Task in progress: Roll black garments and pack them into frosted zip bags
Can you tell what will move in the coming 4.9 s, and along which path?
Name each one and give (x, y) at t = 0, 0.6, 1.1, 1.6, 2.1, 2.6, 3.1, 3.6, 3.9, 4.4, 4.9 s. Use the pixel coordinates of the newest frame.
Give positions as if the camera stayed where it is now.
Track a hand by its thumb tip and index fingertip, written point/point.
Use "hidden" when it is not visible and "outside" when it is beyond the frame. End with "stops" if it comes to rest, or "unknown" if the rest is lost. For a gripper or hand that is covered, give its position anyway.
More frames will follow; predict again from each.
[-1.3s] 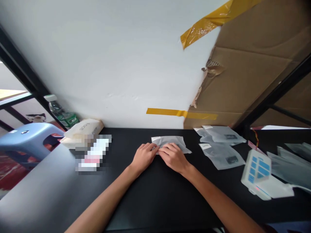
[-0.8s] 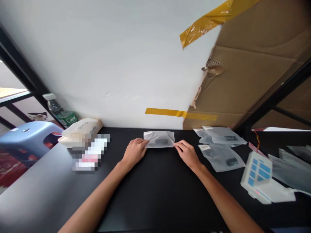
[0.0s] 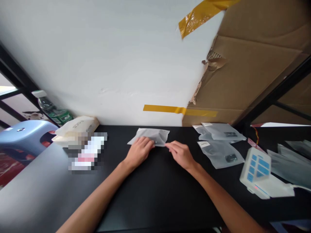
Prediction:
frosted zip bag: (151, 137) (157, 137) (155, 148) (159, 148) (162, 150) (145, 135) (220, 131) (223, 131) stops
black garment: hidden hidden hidden hidden hidden (160, 158) (165, 159) (166, 157) (165, 156) (159, 154) (155, 153)
left hand: (153, 146)/(153, 145) (149, 146)/(148, 148) (160, 151)/(156, 157) (152, 140)/(153, 141) (155, 143)/(152, 148) (135, 129)/(137, 132) (169, 174)/(168, 154) (164, 172)/(169, 154) (154, 148)/(157, 145) (146, 146)/(148, 136) (138, 151)/(139, 148)
right hand: (171, 147)/(164, 146) (177, 144)/(170, 143) (163, 147)/(163, 145) (162, 150)/(166, 139) (171, 141)/(173, 134) (169, 145)/(167, 139) (229, 128)/(237, 129) unknown

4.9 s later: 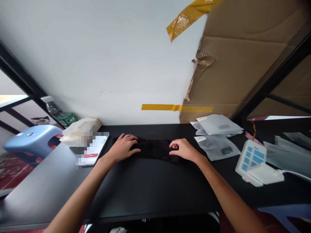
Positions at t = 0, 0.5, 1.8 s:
black garment: (153, 149) (155, 170) (153, 162)
left hand: (138, 147)/(138, 144) (139, 164)/(143, 153) (140, 144)/(139, 140)
right hand: (170, 153)/(170, 149) (177, 175)/(172, 161) (170, 141)/(168, 137)

